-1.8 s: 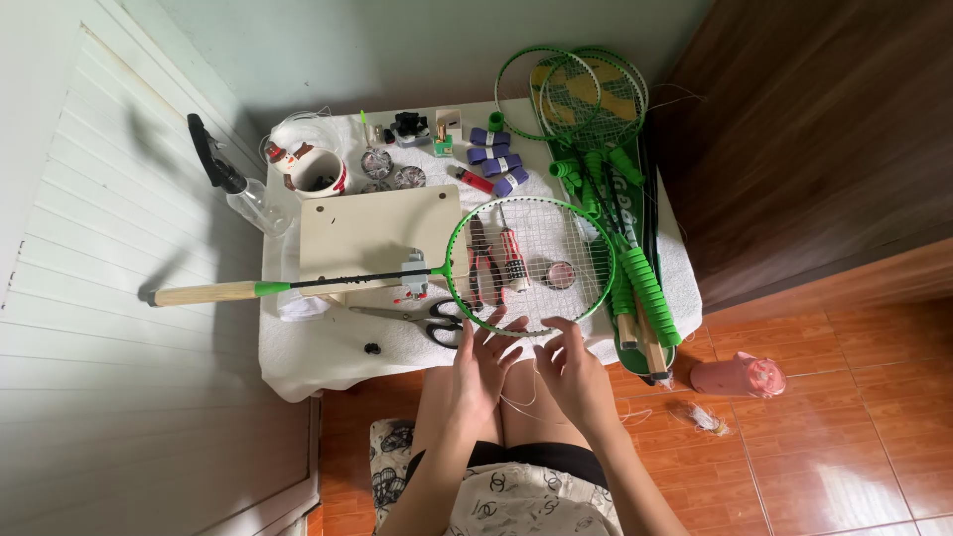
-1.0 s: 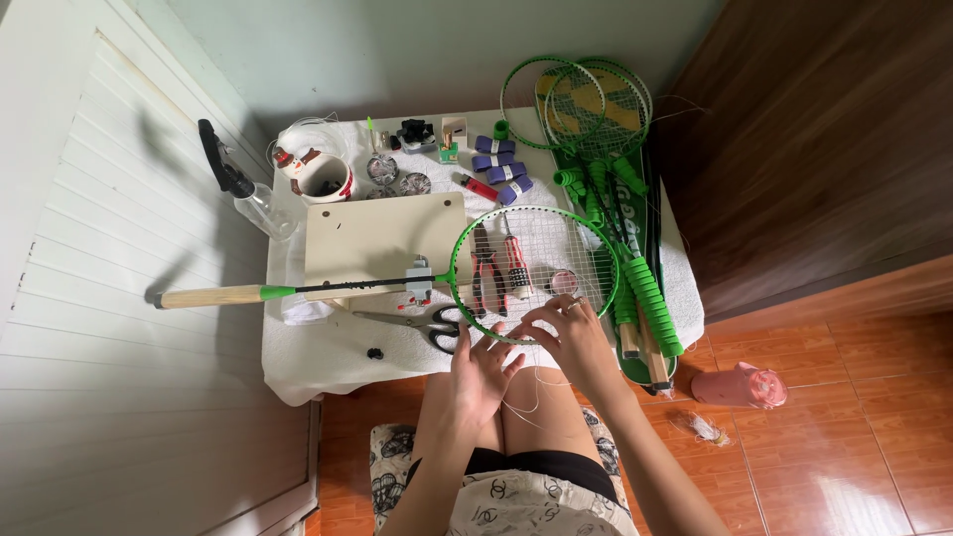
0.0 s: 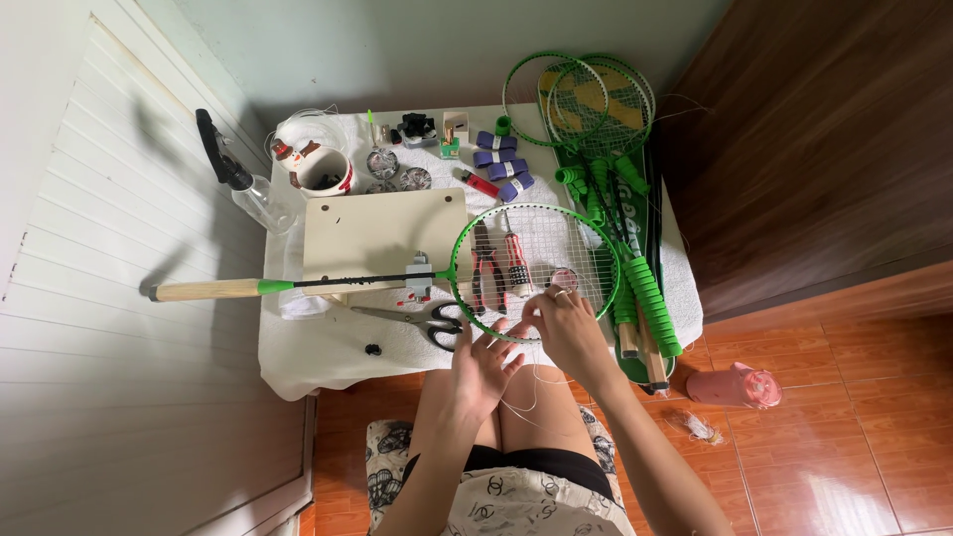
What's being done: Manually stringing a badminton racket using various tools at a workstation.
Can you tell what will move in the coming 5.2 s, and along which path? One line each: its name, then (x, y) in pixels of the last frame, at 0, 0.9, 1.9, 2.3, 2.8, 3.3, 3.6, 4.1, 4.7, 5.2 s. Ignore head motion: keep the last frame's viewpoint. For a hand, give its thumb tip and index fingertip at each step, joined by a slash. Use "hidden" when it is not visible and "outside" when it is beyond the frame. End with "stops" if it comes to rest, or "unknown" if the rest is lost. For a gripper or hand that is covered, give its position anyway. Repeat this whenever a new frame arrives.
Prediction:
white racket string: (524, 323) (517, 311) (505, 310) (508, 295) (504, 309) (505, 307) (503, 307) (492, 296) (501, 298) (503, 287)
left hand: (464, 322)/(505, 321) (488, 331)/(505, 315) (507, 320)/(511, 315) (510, 316)/(514, 312) (491, 306)/(507, 312) (488, 319)/(496, 304) (482, 319)/(495, 302) (476, 311)/(490, 307) (477, 310)/(494, 307) (476, 314)/(495, 291)
right hand: (530, 316)/(530, 313) (524, 300)/(522, 298) (508, 310)/(506, 305) (514, 283)/(510, 279) (513, 310)/(513, 301) (515, 312)/(512, 304) (515, 313)/(511, 301) (494, 297)/(494, 291) (507, 299)/(508, 293) (505, 287)/(508, 279)

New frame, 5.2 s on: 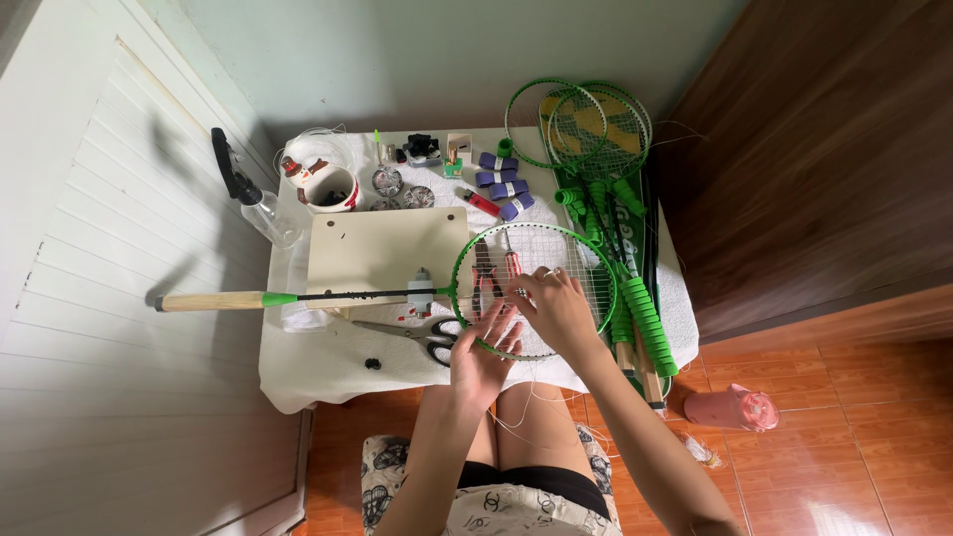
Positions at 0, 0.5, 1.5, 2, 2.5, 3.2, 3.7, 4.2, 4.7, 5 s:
white racket string: (509, 298) (509, 287) (495, 288) (501, 284) (496, 280) (497, 255) (495, 275) stops
left hand: (482, 324)/(501, 302) (479, 311)/(504, 301) (474, 305)/(497, 291) (476, 302)/(501, 292) (469, 298)/(493, 277) (461, 294)/(494, 281) (462, 296)/(494, 278) (465, 293)/(492, 271) (462, 287)/(501, 273) (465, 290)/(502, 275)
right hand: (511, 298)/(514, 290) (506, 282)/(515, 273) (494, 288)/(496, 279) (503, 288)/(502, 278) (501, 281)/(504, 275) (499, 257)/(501, 242) (500, 276)/(503, 271) stops

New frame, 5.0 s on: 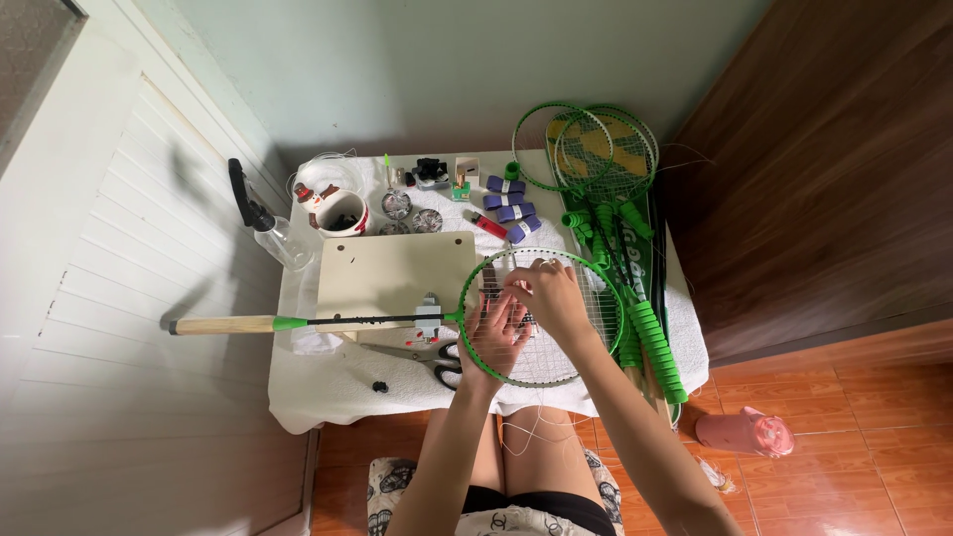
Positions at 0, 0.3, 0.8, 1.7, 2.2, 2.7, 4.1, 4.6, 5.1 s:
white racket string: (506, 286) (510, 285) (506, 263) (515, 279) (517, 255) (508, 262) (531, 276) stops
left hand: (474, 307)/(511, 292) (473, 308)/(496, 285) (482, 302)/(514, 283) (482, 296)/(508, 274) (482, 290)/(520, 273) (482, 289)/(516, 273) (490, 284)/(525, 265) stops
right hand: (507, 290)/(510, 284) (511, 286)/(515, 284) (508, 263)/(513, 260) (518, 281)/(522, 280) (518, 253)/(523, 250) (506, 270)/(512, 263) (534, 277)/(541, 277) stops

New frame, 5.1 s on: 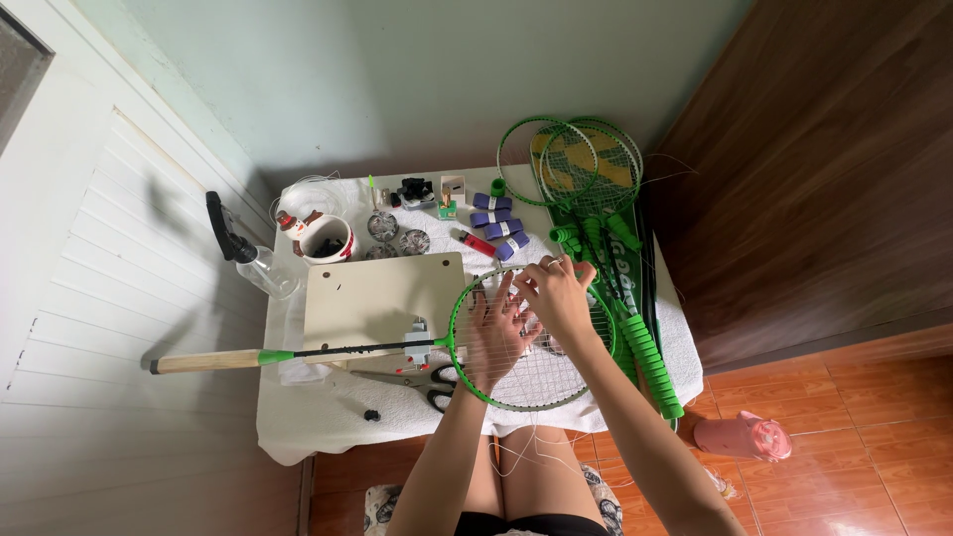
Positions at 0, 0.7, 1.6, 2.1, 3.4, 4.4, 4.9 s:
white racket string: (515, 281) (508, 262) (557, 200) (502, 260) (516, 252) (501, 254) (569, 220)
left hand: (477, 295)/(511, 275) (474, 294)/(512, 276) (402, 356)/(416, 372) (460, 306)/(454, 305) (453, 300)/(453, 308) stops
right hand: (518, 284)/(526, 281) (508, 265)/(512, 257) (626, 110)/(621, 116) (500, 265)/(511, 260) (522, 253)/(534, 251) (508, 252)/(502, 250) (609, 183)/(601, 204)

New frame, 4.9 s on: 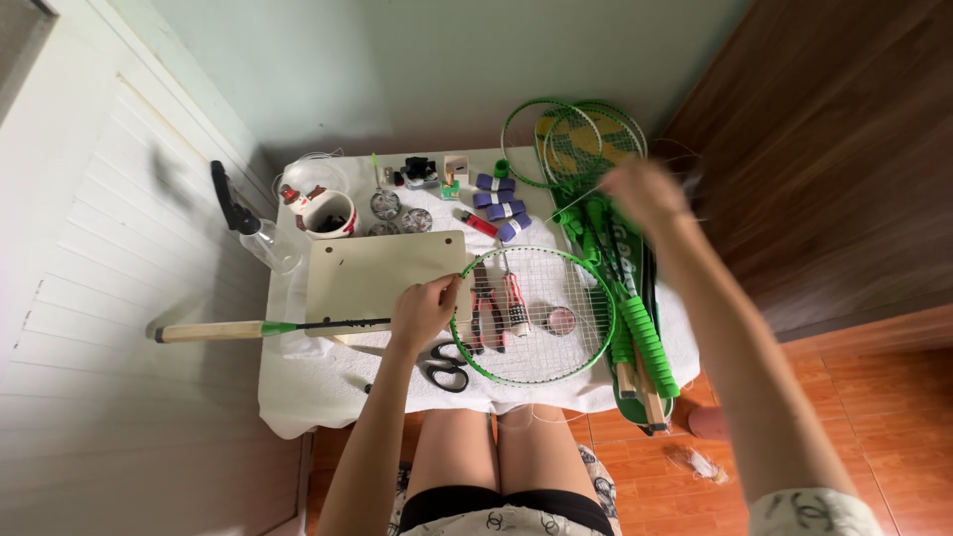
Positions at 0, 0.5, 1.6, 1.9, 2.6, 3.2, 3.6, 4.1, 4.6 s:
white racket string: (573, 205) (588, 212) (521, 239) (500, 228) (501, 220) stops
left hand: (458, 281)/(458, 289) (457, 282)/(457, 288) (457, 283)/(457, 283) (457, 283)/(456, 286) (458, 286)/(457, 283) (510, 352)/(524, 344) (507, 347)/(522, 341) (508, 332)/(522, 326) (506, 307)/(517, 301)
right hand: (615, 169)/(606, 190) (600, 196)/(592, 193) (524, 235)/(524, 240) (498, 226)/(495, 234) (508, 216)/(505, 218) (512, 210)/(511, 221) stops

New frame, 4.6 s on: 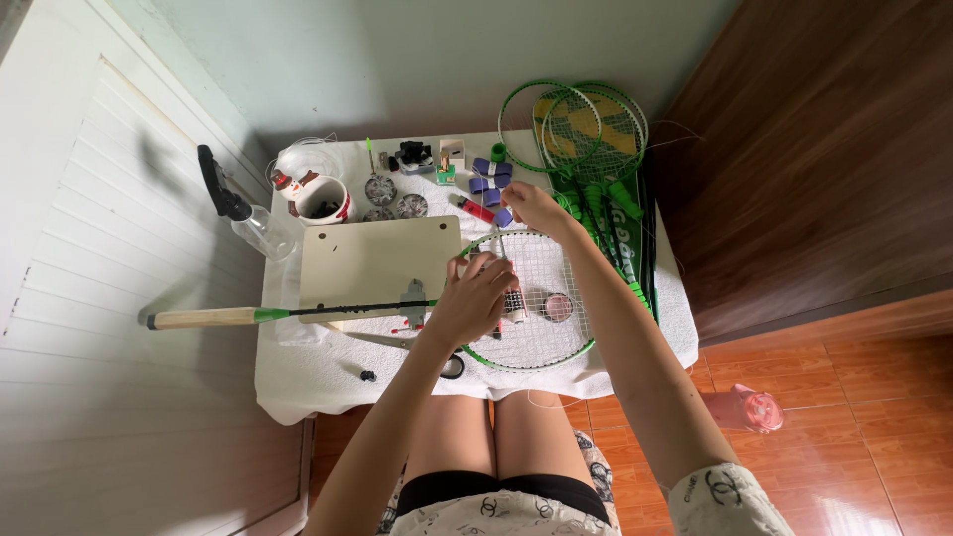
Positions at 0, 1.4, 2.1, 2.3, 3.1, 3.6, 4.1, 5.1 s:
white racket string: (499, 203) (497, 202) (508, 190) (504, 199) (505, 211) (496, 227) stops
left hand: (500, 297)/(511, 290) (500, 302)/(513, 303) (472, 300)/(490, 289) (469, 278)/(477, 263) (474, 353)/(479, 381) (487, 377)/(505, 392) (471, 275)/(500, 256) (469, 262)/(506, 242)
right hand: (504, 195)/(504, 209) (502, 196)/(501, 208) (511, 191)/(509, 182) (527, 196)/(504, 186) (504, 214)/(499, 212) (500, 232)/(496, 231) stops

